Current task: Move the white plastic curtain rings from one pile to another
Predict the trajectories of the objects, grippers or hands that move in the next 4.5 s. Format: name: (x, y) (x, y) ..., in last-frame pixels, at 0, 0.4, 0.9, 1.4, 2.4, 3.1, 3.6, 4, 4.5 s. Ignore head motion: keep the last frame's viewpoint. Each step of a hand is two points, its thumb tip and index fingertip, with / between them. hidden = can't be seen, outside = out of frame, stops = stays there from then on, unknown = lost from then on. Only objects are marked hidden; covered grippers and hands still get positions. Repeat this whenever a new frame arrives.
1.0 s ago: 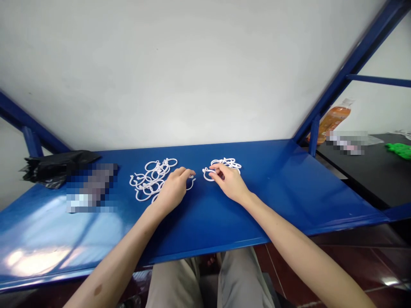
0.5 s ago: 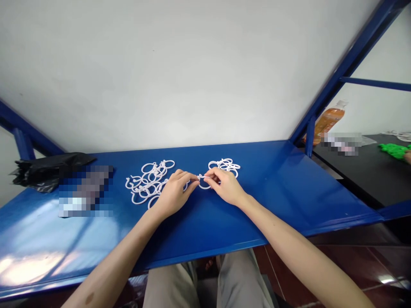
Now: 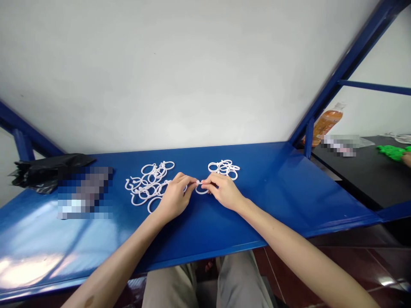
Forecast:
white plastic curtain ring: (202, 187) (207, 181) (219, 178) stops
white plastic curtain ring: (184, 186) (184, 186) (184, 185) (186, 186) (198, 187) (229, 164) hidden hidden hidden
white plastic curtain ring: hidden hidden hidden hidden hidden (172, 186) (172, 182) (181, 182) (195, 184)
left hand: (195, 182)/(197, 185) (194, 179)/(197, 178) (183, 181)/(185, 178) (183, 179)/(183, 182) (194, 183)/(199, 187) (169, 181)/(176, 180) (168, 174)/(176, 171) (178, 175)/(184, 171) (192, 180)/(194, 174)
right hand: (201, 184)/(204, 189) (208, 176)/(204, 176) (223, 167)/(221, 167) (224, 165)/(222, 166) (201, 184)/(199, 189) (227, 164)/(225, 160) (225, 164)/(223, 163) (212, 171)/(210, 171) (202, 185)/(198, 182)

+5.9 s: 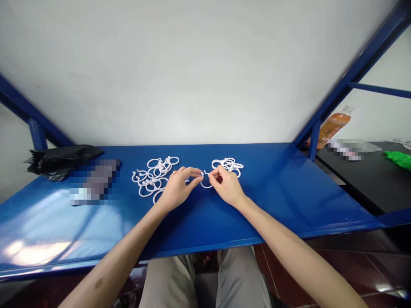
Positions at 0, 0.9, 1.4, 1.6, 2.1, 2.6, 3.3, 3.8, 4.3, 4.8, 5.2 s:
white plastic curtain ring: (206, 181) (219, 170) (246, 167) (246, 167) (244, 168) (241, 169) (241, 169) hidden hidden hidden hidden
white plastic curtain ring: hidden (188, 180) (183, 179) (183, 179) (193, 180) (199, 180) (203, 186) (239, 162) hidden hidden hidden
white plastic curtain ring: hidden hidden hidden hidden hidden hidden hidden hidden (168, 160) (188, 166) (201, 177)
left hand: (204, 177)/(202, 175) (193, 175)/(198, 167) (178, 179)/(186, 175) (182, 178)/(185, 177) (188, 175)/(185, 179) (197, 174)/(198, 173) (200, 182)/(200, 187) (172, 165)/(169, 160) (171, 163)/(171, 165) (192, 171)/(192, 174) (206, 184)/(203, 190)
right hand: (210, 175)/(211, 179) (219, 168)/(216, 167) (247, 165)/(244, 165) (247, 165)/(244, 165) (250, 163)/(248, 162) (204, 182)/(203, 177) (207, 185)/(203, 189) (240, 161)/(237, 159) (239, 163)/(237, 165) (228, 164)/(225, 164) (208, 180)/(207, 178)

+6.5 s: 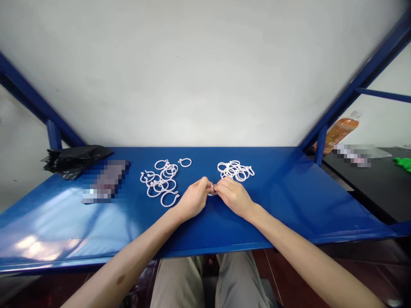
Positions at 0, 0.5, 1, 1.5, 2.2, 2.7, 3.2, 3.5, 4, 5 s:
white plastic curtain ring: (212, 189) (243, 168) hidden hidden hidden hidden hidden hidden hidden hidden
white plastic curtain ring: (186, 163) (186, 163) (203, 170) (198, 175) (207, 180) (211, 181) (212, 184) (245, 157) (250, 165) (248, 165)
white plastic curtain ring: (168, 199) (168, 199) (168, 199) (168, 199) (168, 199) (168, 199) (168, 199) (169, 200) (170, 201) (193, 192)
left hand: (210, 187)/(209, 191) (199, 175)/(194, 165) (199, 176)/(199, 170) (198, 179)/(197, 179) (210, 182)/(205, 171) (210, 176)/(211, 180) (208, 181)/(209, 184) (183, 180)/(191, 177) (172, 191)/(182, 185) (194, 183)/(194, 185)
right hand: (216, 188)/(215, 195) (243, 166)/(242, 168) (238, 172)/(236, 171) (240, 172)/(236, 171) (214, 182)/(213, 179) (217, 180)/(214, 179) (215, 183)/(209, 185) (245, 161)/(243, 161) (248, 165)/(243, 164) (249, 162)/(243, 160)

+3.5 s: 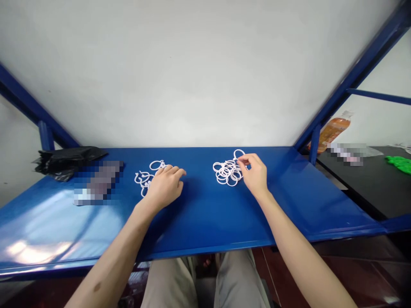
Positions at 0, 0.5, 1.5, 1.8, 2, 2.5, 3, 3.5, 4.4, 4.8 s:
white plastic curtain ring: (239, 156) (244, 164) (242, 164) (241, 164) (241, 164) (241, 164) (241, 164) hidden hidden hidden
white plastic curtain ring: (162, 200) (163, 201) (186, 191) (194, 191) (200, 185) (204, 184) (202, 183) (244, 165) hidden hidden
left hand: (178, 180)/(186, 177) (167, 191)/(177, 186) (189, 183)/(189, 185) (193, 184)/(193, 187) (195, 181)/(194, 185) (201, 182)/(201, 184) (201, 182)/(202, 183) (176, 175)/(176, 168) (178, 175)/(178, 170) (175, 175)/(175, 173)
right hand: (239, 160)/(237, 161) (243, 164)/(239, 164) (244, 161)/(238, 159) (211, 180)/(208, 180) (204, 187)/(205, 181) (208, 182)/(207, 184) (208, 182)/(205, 183) (247, 163)/(247, 164) (242, 163)/(242, 162) (234, 166)/(232, 165)

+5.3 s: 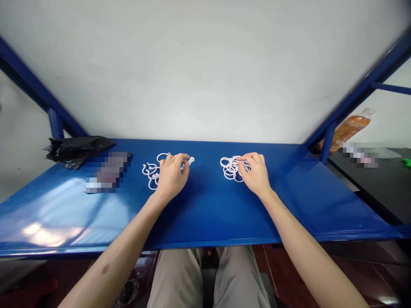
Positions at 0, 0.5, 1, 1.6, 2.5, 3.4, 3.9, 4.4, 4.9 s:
white plastic curtain ring: (186, 163) (208, 174) (211, 176) (211, 183) (231, 157) hidden hidden hidden hidden
white plastic curtain ring: hidden (179, 165) (179, 165) (179, 165) hidden (204, 174) (209, 174) (208, 179) (217, 167)
left hand: (186, 162)/(189, 159) (205, 167)/(206, 166) (210, 173)/(213, 169) (209, 180)/(213, 180) (187, 167)/(186, 163) (201, 167)/(200, 174) (206, 168)/(210, 167) (213, 185)/(215, 175) (205, 175)/(204, 159)
right hand: (240, 161)/(237, 161) (215, 178)/(216, 178) (217, 176)/(216, 177) (216, 183)/(213, 188) (233, 163)/(230, 162) (220, 174)/(216, 167) (216, 179)/(214, 174) (217, 179)/(212, 180) (225, 169)/(221, 167)

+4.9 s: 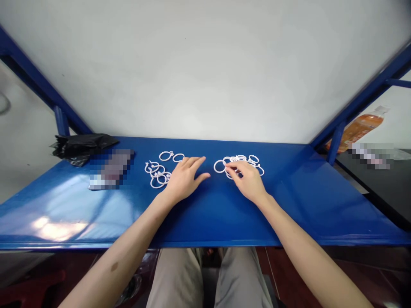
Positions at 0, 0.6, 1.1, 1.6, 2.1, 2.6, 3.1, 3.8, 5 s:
white plastic curtain ring: (220, 167) (245, 157) hidden hidden hidden hidden hidden hidden hidden
white plastic curtain ring: (179, 158) (196, 170) (201, 174) (202, 174) (201, 175) (200, 176) (200, 177) (200, 178) (215, 179)
left hand: (207, 174)/(206, 158) (198, 173)/(201, 168) (203, 175)/(207, 172) (204, 176)/(208, 173) (204, 177)/(207, 172) (204, 177)/(205, 176) (203, 176)/(205, 177) (204, 178)/(205, 180) (211, 180)/(214, 166)
right hand: (228, 169)/(224, 167) (249, 154)/(247, 155) (242, 156)/(240, 157) (239, 158)/(237, 158) (240, 158)/(238, 158) (240, 159)/(236, 160) (239, 159)/(236, 160) (240, 159)/(236, 161) (213, 183)/(208, 182)

